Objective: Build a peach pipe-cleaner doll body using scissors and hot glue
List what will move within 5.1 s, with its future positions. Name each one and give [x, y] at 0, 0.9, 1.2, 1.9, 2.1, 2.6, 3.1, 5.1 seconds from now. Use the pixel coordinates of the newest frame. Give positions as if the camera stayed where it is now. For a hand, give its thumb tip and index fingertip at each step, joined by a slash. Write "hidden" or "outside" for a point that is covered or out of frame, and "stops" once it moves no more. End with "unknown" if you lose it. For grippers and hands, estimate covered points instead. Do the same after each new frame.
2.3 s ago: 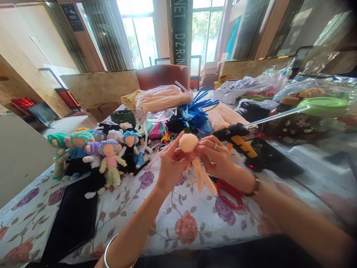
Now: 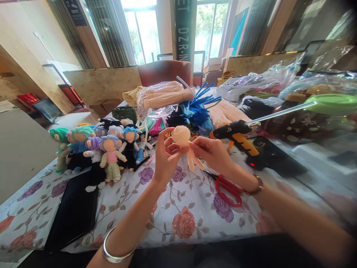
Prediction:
peach pipe-cleaner doll body: [186, 147] [181, 147] [180, 149] [182, 145] [182, 145] [182, 147] [187, 149] [195, 150]
left hand: [191, 148]/[175, 131] [185, 149]/[175, 130] [186, 149]/[179, 138] [187, 147]/[182, 138] [187, 145]/[183, 138] [187, 145]/[183, 137] [191, 148]/[188, 140] [196, 161]/[192, 141]
right hand: [189, 145]/[193, 153] [186, 154]/[178, 145] [186, 154]/[178, 148] [186, 152]/[189, 136] [188, 151]/[186, 141] [188, 149]/[185, 147] [192, 148]/[187, 146] [195, 142]/[186, 148]

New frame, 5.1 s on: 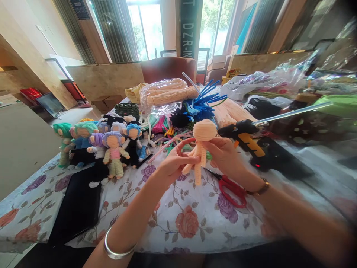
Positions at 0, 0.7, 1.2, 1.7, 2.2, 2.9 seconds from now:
peach pipe-cleaner doll body: [200, 149] [197, 146] [193, 145] [192, 146] [188, 142] [178, 143]
left hand: [202, 160]/[197, 140] [197, 144]/[203, 141] [195, 140]/[199, 142] [193, 142]/[192, 147] [191, 139]/[187, 143] [182, 138]/[180, 137]
right hand: [201, 141]/[191, 147] [198, 141]/[197, 146] [199, 140]/[194, 143] [197, 143]/[194, 147] [195, 142]/[190, 147] [198, 141]/[191, 139]

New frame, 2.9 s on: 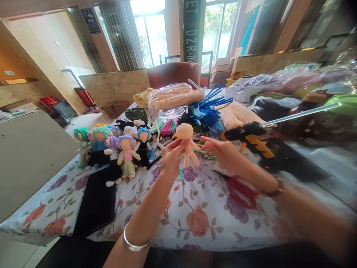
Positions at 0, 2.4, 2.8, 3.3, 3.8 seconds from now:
peach pipe-cleaner doll body: [187, 144] [199, 183] stops
short teal pipe-cleaner scrap: [181, 174] [181, 167] [186, 147] [200, 150] hidden
left hand: [191, 140]/[188, 138] [175, 158]/[179, 165] [179, 145]/[183, 150] [194, 152]/[201, 150] [173, 129]/[187, 135]
right hand: [206, 143]/[199, 141] [236, 112]/[235, 112] unknown

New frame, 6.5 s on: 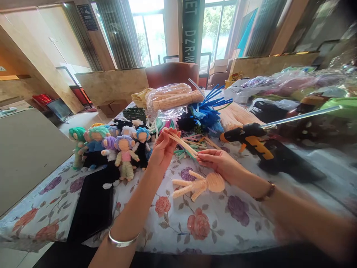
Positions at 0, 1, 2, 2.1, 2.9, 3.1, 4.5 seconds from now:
peach pipe cleaner: [184, 144] [182, 147] [174, 155] [172, 155] [173, 152] [172, 152] [174, 140]
left hand: [168, 132]/[168, 132] [165, 134]/[165, 134] [163, 133]/[160, 120] [163, 134]/[160, 121] [163, 137]/[160, 125] [163, 137]/[160, 124] [182, 141]/[178, 138]
right hand: [198, 155]/[198, 154] [198, 156]/[197, 156] [181, 164]/[180, 171] [180, 162]/[176, 170] [176, 166]/[181, 171] [173, 165]/[180, 173] [178, 153]/[185, 161]

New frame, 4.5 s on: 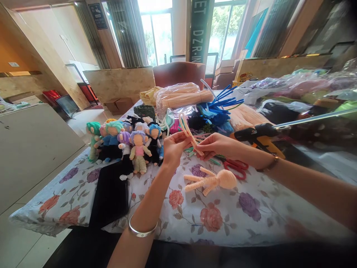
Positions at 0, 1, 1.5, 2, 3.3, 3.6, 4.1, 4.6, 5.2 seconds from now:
peach pipe cleaner: [189, 136] [185, 135] [190, 132] [185, 134] [188, 133] [188, 139] [195, 142] [194, 140] [193, 137]
left hand: [197, 136]/[192, 134] [189, 138]/[184, 136] [199, 140]/[198, 143] [195, 139]/[192, 142] [196, 139]/[197, 139] [187, 136]/[190, 135] [178, 128]/[178, 129] [174, 126]/[174, 116] [175, 117]/[173, 110]
right hand: [193, 148]/[199, 156] [193, 149]/[193, 155] [195, 147]/[197, 155] [196, 147]/[199, 155] [197, 149]/[201, 159] [196, 153]/[206, 162] [211, 154]/[221, 163] [209, 154]/[222, 163] [203, 151]/[209, 163]

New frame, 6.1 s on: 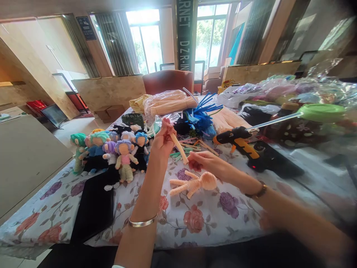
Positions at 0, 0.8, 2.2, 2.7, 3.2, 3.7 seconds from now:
peach pipe cleaner: [178, 146] [169, 153] [176, 139] [178, 138] [186, 140] [186, 141]
red-handled scissors: hidden [215, 166] [196, 150] [198, 151] [199, 156] [200, 160]
left hand: [164, 122]/[165, 116] [167, 129]/[168, 129] [183, 135]/[177, 132] [186, 136]/[178, 131] [194, 144]/[187, 137] [192, 145]/[186, 138]
right hand: [189, 151]/[188, 165] [214, 166]/[221, 169] [193, 142]/[195, 156] [197, 143]/[194, 155] unknown

